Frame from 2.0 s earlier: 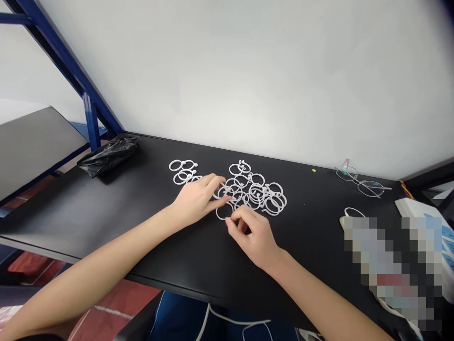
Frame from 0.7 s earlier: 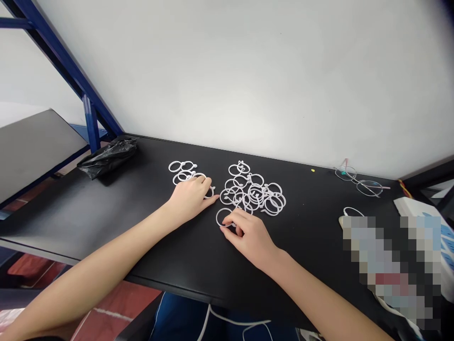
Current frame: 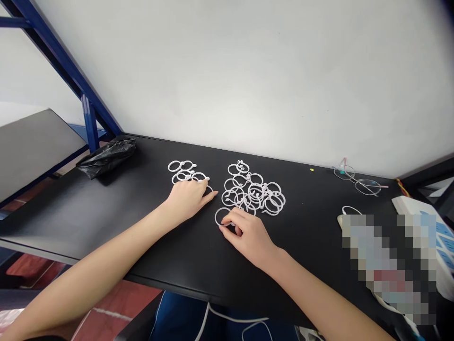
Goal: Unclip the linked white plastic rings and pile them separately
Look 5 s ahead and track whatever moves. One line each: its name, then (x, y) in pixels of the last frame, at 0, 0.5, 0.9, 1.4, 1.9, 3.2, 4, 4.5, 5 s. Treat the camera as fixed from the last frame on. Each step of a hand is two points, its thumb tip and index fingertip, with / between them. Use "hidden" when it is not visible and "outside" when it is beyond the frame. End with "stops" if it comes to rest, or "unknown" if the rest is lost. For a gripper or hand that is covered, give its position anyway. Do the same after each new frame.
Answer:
white plastic ring: (223, 217) (224, 217) (223, 209) (223, 208) (222, 204) (220, 209) stops
left hand: (215, 191)/(203, 189) (222, 192)/(212, 197) (228, 205)/(225, 199) (228, 203)/(214, 213) (221, 195)/(207, 210) (227, 201)/(210, 211) (227, 202)/(212, 211) (224, 206)/(222, 213) (228, 211)/(223, 213)
right hand: (224, 226)/(224, 230) (224, 224)/(223, 227) (230, 220)/(228, 222) (231, 220)/(228, 222) (232, 219)/(236, 223) (225, 221)/(230, 234) (224, 218)/(234, 235) (226, 222)/(229, 234) (228, 219)/(224, 228)

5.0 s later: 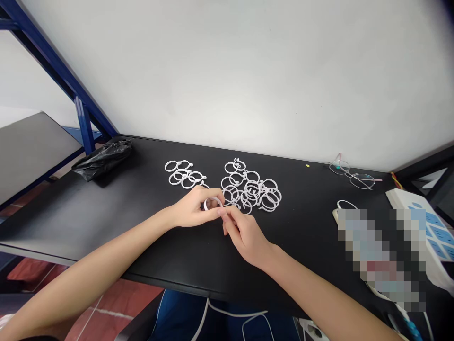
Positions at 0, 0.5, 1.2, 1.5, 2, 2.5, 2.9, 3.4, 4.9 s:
left hand: (225, 208)/(220, 210) (223, 200)/(218, 210) (222, 199)/(217, 209) (221, 200)/(217, 210) (221, 201)/(217, 211) (220, 202)/(218, 212) stops
right hand: (224, 217)/(221, 225) (225, 214)/(228, 228) (224, 216)/(231, 228) (224, 216)/(233, 229) (224, 216)/(233, 229) (224, 217)/(233, 230) (224, 217)/(234, 230) (224, 216)/(233, 229) (224, 220)/(232, 232)

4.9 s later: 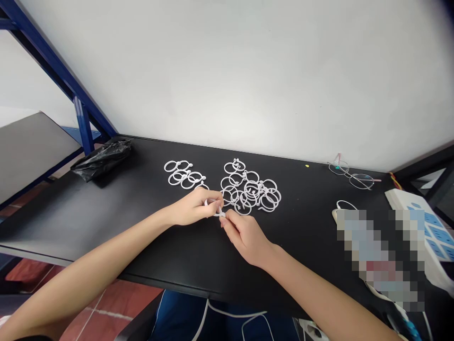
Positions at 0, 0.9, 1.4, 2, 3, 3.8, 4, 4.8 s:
white plastic ring: (214, 207) (214, 207) (213, 207) (211, 198) (190, 176) hidden hidden hidden
left hand: (218, 205)/(216, 214) (218, 206)/(216, 214) (218, 207)/(216, 214) (223, 196)/(213, 203) (195, 173)/(189, 170) (203, 180)/(208, 177) (207, 196)/(220, 193) (217, 198)/(222, 199)

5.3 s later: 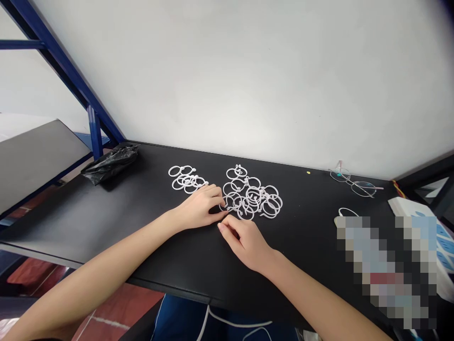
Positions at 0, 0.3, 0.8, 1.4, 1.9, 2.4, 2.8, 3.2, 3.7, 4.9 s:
left hand: (227, 211)/(222, 210) (229, 210)/(225, 207) (227, 205)/(226, 206) (226, 206)/(227, 206) (227, 206)/(226, 206) (226, 205)/(227, 204) (226, 205)/(231, 203) (227, 209)/(230, 208) (226, 208)/(228, 210) (227, 210)/(225, 211)

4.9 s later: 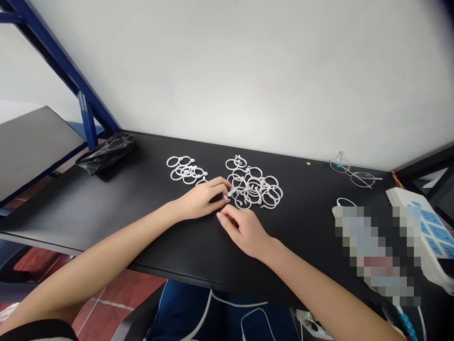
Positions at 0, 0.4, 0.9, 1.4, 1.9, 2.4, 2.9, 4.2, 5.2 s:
left hand: (227, 200)/(224, 201) (229, 195)/(226, 197) (227, 191)/(226, 191) (227, 188)/(222, 190) (229, 188)/(235, 186) (227, 188)/(217, 204) (229, 192)/(220, 207) (229, 196)/(220, 184) (229, 207)/(231, 194)
right hand: (221, 216)/(232, 228) (220, 216)/(229, 227) (220, 216)/(227, 227) (220, 216)/(227, 227) (220, 216)/(226, 227) (220, 216)/(228, 228) (220, 216)/(229, 228) (225, 210)/(227, 221) (230, 208)/(230, 197)

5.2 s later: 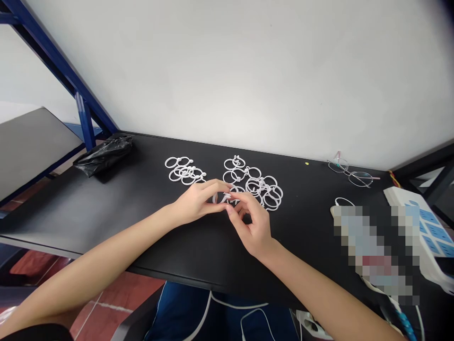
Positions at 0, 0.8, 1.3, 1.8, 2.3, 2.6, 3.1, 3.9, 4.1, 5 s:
white plastic ring: (221, 197) (222, 202) (220, 206) (218, 207) (217, 204) (212, 190) (202, 176) stops
left hand: (228, 207)/(230, 194) (230, 218)/(233, 199) (230, 205)/(226, 210) (230, 209)/(224, 214) (226, 203)/(223, 208) (220, 187)/(217, 188) (212, 180)/(206, 171) (209, 177)/(203, 170) (214, 180)/(211, 173) (225, 199)/(228, 198)
right hand: (229, 208)/(229, 197) (234, 209)/(234, 209) (233, 212)/(236, 226) (233, 215)/(235, 229) (229, 211)/(234, 225) (226, 213)/(226, 224) stops

